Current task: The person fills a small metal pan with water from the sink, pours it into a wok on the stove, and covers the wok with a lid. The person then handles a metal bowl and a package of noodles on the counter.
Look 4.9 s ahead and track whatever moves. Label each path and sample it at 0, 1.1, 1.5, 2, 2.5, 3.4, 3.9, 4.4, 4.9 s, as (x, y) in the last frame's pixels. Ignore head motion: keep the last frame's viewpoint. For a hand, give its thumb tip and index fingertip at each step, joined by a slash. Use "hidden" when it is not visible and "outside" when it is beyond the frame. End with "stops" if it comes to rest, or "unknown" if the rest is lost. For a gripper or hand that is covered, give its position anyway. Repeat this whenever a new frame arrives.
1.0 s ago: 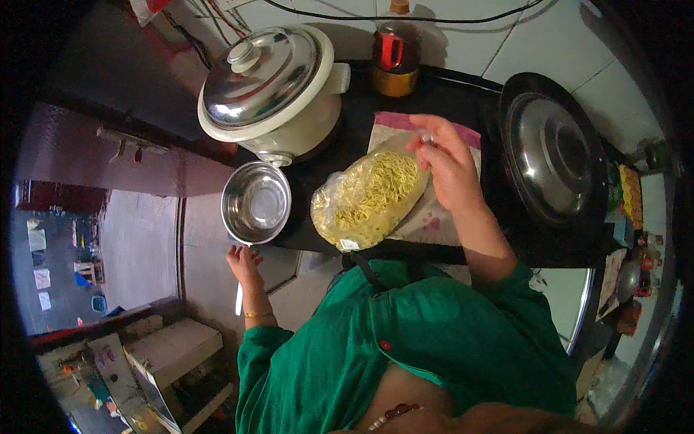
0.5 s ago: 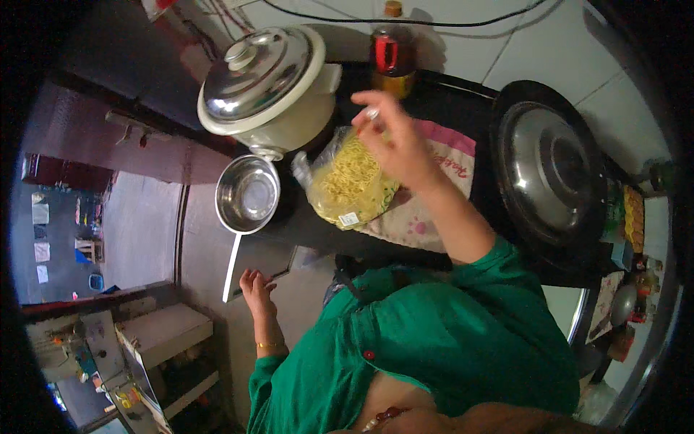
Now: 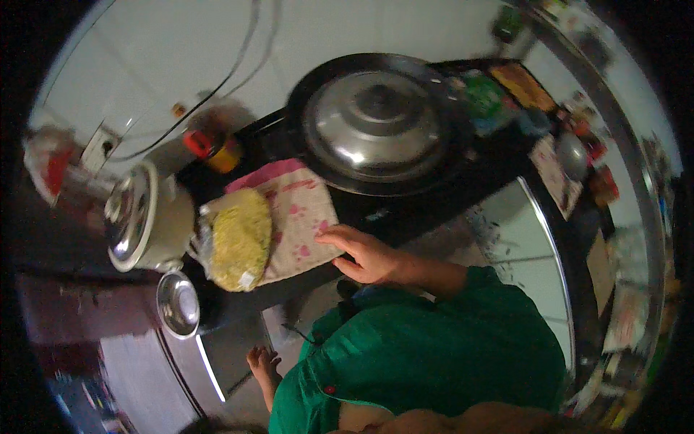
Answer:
stainless steel bowl: (178, 305) (178, 305) (178, 305) (178, 305) (178, 305) (178, 305) (178, 305) (202, 322) outside
jar of brown paste with red lid: (603, 189) (603, 189) (603, 189) (602, 193) (593, 217) (444, 314) (309, 341) (272, 354) outside
left hand: (262, 351)/(254, 345) (396, 317)/(389, 312) (444, 302)/(439, 297) (464, 303)/(451, 300) (454, 313)/(444, 309) (351, 419)/(347, 414) (225, 357)/(228, 351) (216, 350)/(216, 345) outside
right hand: (338, 262)/(320, 239) (588, 205)/(597, 196) (614, 178)/(616, 175) (602, 179)/(604, 178) (599, 209)/(603, 204) (459, 309)/(448, 290) (324, 339)/(294, 327) (282, 351)/(256, 340) outside

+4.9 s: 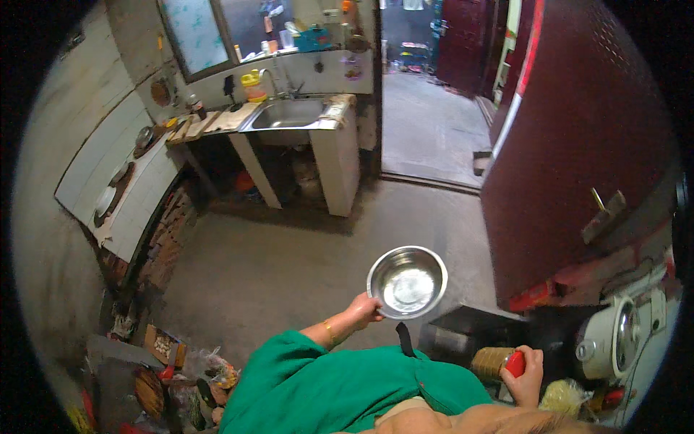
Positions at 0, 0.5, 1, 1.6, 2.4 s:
stainless steel bowl: (407, 282) (262, 256) (203, 233) (192, 158) (216, 123)
jar of brown paste with red lid: (498, 363) (374, 240) (271, 157) (228, 130) (231, 106)
left hand: (382, 304)/(386, 298) (261, 284)/(262, 284) (210, 258)/(209, 258) (187, 174)/(188, 173) (206, 134)/(208, 134)
right hand: (505, 371)/(521, 352) (377, 241)/(382, 221) (270, 156)/(268, 143) (225, 127)/(227, 120) (228, 104)/(229, 98)

